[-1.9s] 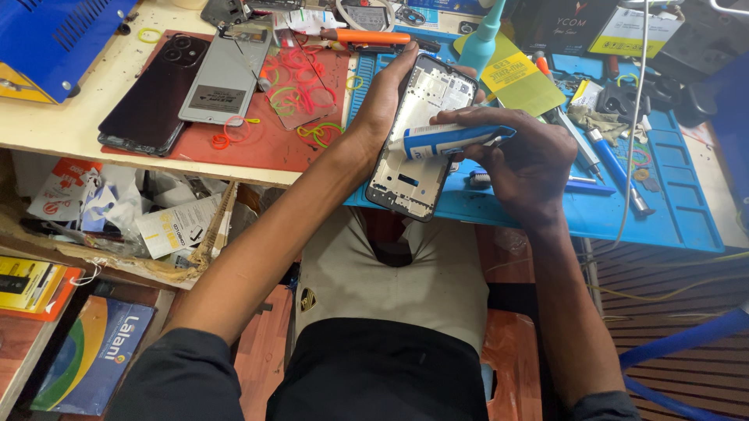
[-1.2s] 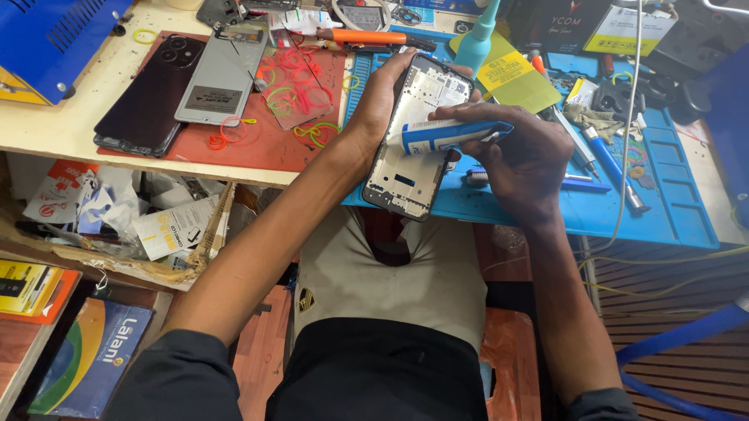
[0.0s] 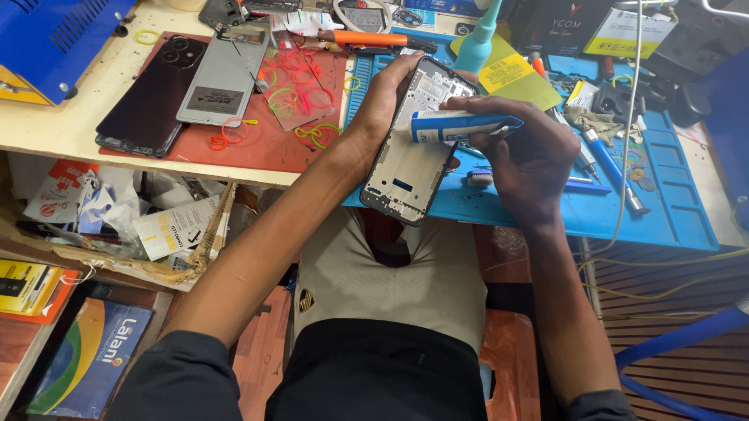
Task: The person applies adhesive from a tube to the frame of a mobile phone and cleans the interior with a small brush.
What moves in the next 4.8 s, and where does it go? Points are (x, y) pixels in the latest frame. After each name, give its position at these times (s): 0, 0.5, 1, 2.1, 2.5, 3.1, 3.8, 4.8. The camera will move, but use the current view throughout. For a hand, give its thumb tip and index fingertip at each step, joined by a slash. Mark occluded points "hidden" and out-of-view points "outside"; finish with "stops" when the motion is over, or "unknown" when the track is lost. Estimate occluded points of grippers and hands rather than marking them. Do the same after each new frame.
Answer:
blue and white adhesive tube: (458, 125) (462, 121) (465, 117) (476, 111) (480, 113) (482, 109) (488, 105) (499, 98)
left hand: (416, 48)/(477, 78) (418, 50)/(478, 79) (417, 50)/(477, 80) (423, 51)/(470, 94) (423, 56)/(469, 97) (424, 56)/(472, 90) (427, 56)/(477, 92) (430, 57)/(478, 101)
right hand: (483, 133)/(473, 105) (482, 121)/(477, 98) (476, 120)/(485, 94) (484, 114)/(495, 91) (489, 115)/(495, 94) (488, 112)/(501, 88) (493, 109)/(508, 79) (503, 102)/(521, 73)

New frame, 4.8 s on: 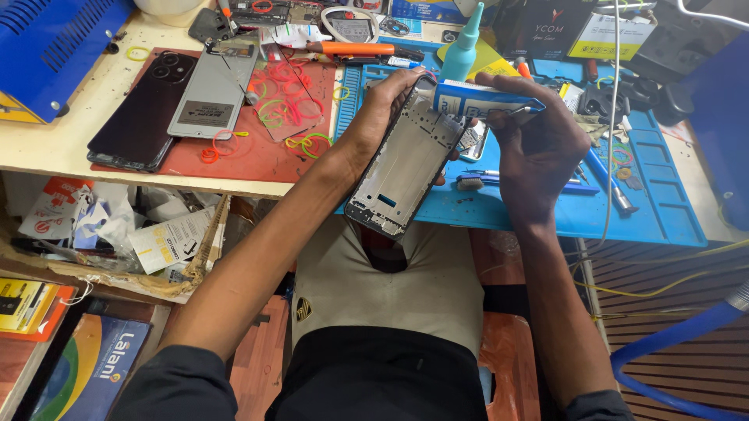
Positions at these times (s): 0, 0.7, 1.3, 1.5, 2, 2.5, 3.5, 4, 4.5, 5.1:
phone frame with silver interior: (407, 157) (406, 158) (407, 158) (408, 158) (408, 159) (410, 158) (409, 157) (409, 161) (418, 163) (422, 169)
blue and white adhesive tube: (482, 103) (486, 100) (490, 96) (490, 95) (491, 96) (490, 96) (493, 98) (507, 91) (493, 100) (484, 101)
left hand: (414, 65)/(464, 106) (415, 67)/(467, 110) (418, 68)/(466, 113) (418, 67)/(466, 115) (417, 65)/(466, 114) (413, 62)/(461, 103) (407, 62)/(451, 97) (402, 49)/(440, 87) (395, 77)/(438, 77) (399, 77)/(440, 77)
right hand: (487, 107)/(502, 79) (492, 103)/(507, 75) (495, 101)/(513, 70) (498, 100)/(510, 76) (498, 103)/(515, 73) (493, 104)/(514, 72) (496, 104)/(515, 72) (519, 93)/(533, 71) (498, 96)/(519, 69) (488, 107)/(509, 73)

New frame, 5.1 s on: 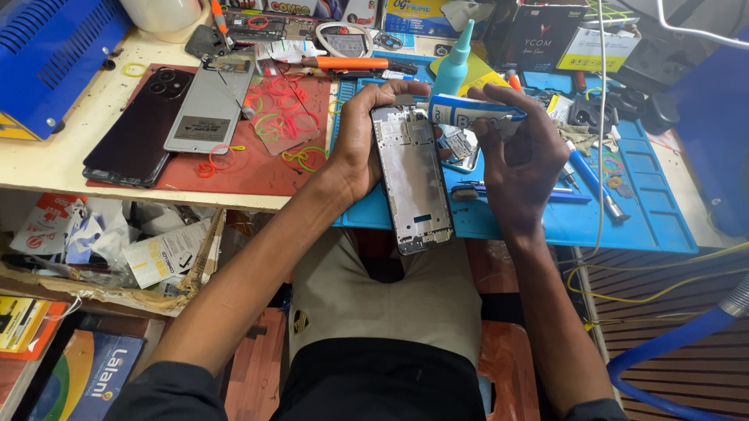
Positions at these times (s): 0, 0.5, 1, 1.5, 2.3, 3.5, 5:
phone frame with silver interior: (413, 179) (413, 179) (413, 180) (412, 180) (413, 180) (412, 181) (426, 146)
blue and white adhesive tube: (472, 113) (473, 114) (475, 114) (473, 115) (478, 115) (478, 115) (502, 107)
left hand: (389, 91)/(429, 91) (390, 88)/(431, 91) (391, 87)/(427, 94) (391, 72)/(425, 97) (391, 71)/(425, 98) (389, 69)/(425, 100) (346, 54)/(414, 61)
right hand: (475, 119)/(494, 87) (479, 119)/(494, 90) (481, 118)/(495, 90) (481, 119)/(491, 93) (483, 116)/(497, 90) (485, 114)/(501, 85) (509, 117)/(535, 90)

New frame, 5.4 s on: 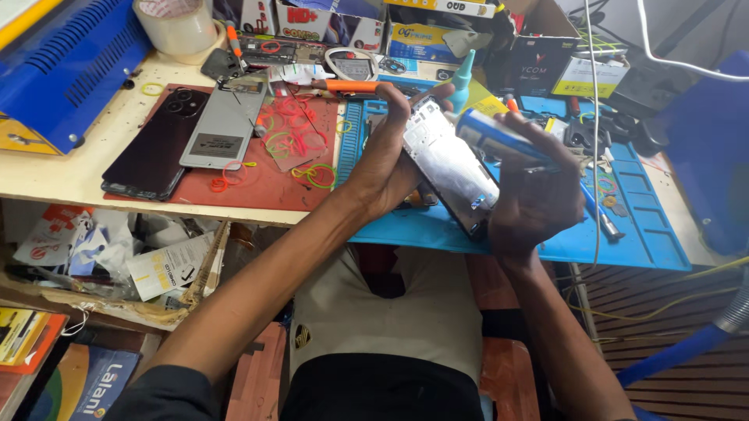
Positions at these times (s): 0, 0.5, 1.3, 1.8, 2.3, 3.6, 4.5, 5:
phone frame with silver interior: (452, 166) (455, 164) (449, 165) (438, 152) (445, 156) stops
blue and white adhesive tube: (501, 140) (545, 118) (520, 124) (451, 150) (444, 156) stops
left hand: (383, 84)/(452, 88) (403, 100)/(445, 111) (408, 109)/(447, 123) (388, 108)/(443, 112) (377, 102)/(453, 116) (363, 99)/(450, 116) stops
right hand: (510, 149)/(537, 123) (554, 127)/(583, 103) (528, 129)/(547, 112) (457, 160)/(463, 129) (449, 165)/(451, 136) stops

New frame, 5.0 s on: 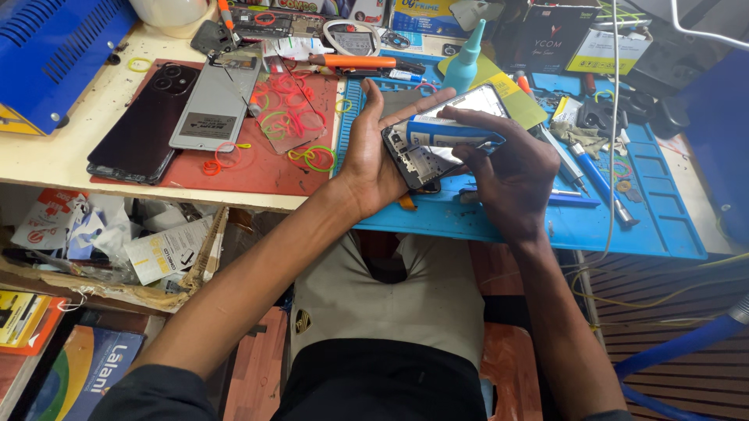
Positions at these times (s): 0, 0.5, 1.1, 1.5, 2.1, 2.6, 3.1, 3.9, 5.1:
blue and white adhesive tube: (449, 134) (451, 134) (456, 133) (458, 132) (464, 130) (466, 129) (468, 127) (472, 125) (475, 123)
right hand: (459, 145)/(461, 113) (458, 144)/(462, 112) (461, 143)/(466, 111) (463, 142)/(469, 110) (466, 140)/(474, 108) (467, 138)/(478, 105) (470, 136)/(480, 103) (471, 133)/(483, 102) (476, 131)/(487, 100)

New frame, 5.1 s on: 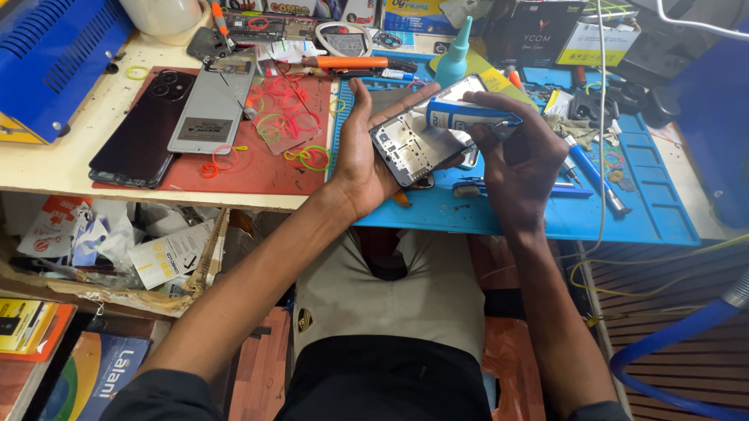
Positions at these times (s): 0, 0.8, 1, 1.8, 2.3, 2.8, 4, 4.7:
blue and white adhesive tube: (468, 117) (469, 117) (471, 116) (475, 115) (479, 116) (478, 112) (484, 112) (486, 111)
right hand: (469, 125)/(478, 94) (472, 126)/(482, 93) (473, 126)/(484, 94) (477, 122)/(490, 92) (479, 123)/(494, 93) (480, 121)/(494, 92) (483, 121)/(501, 90) (484, 116)/(502, 87)

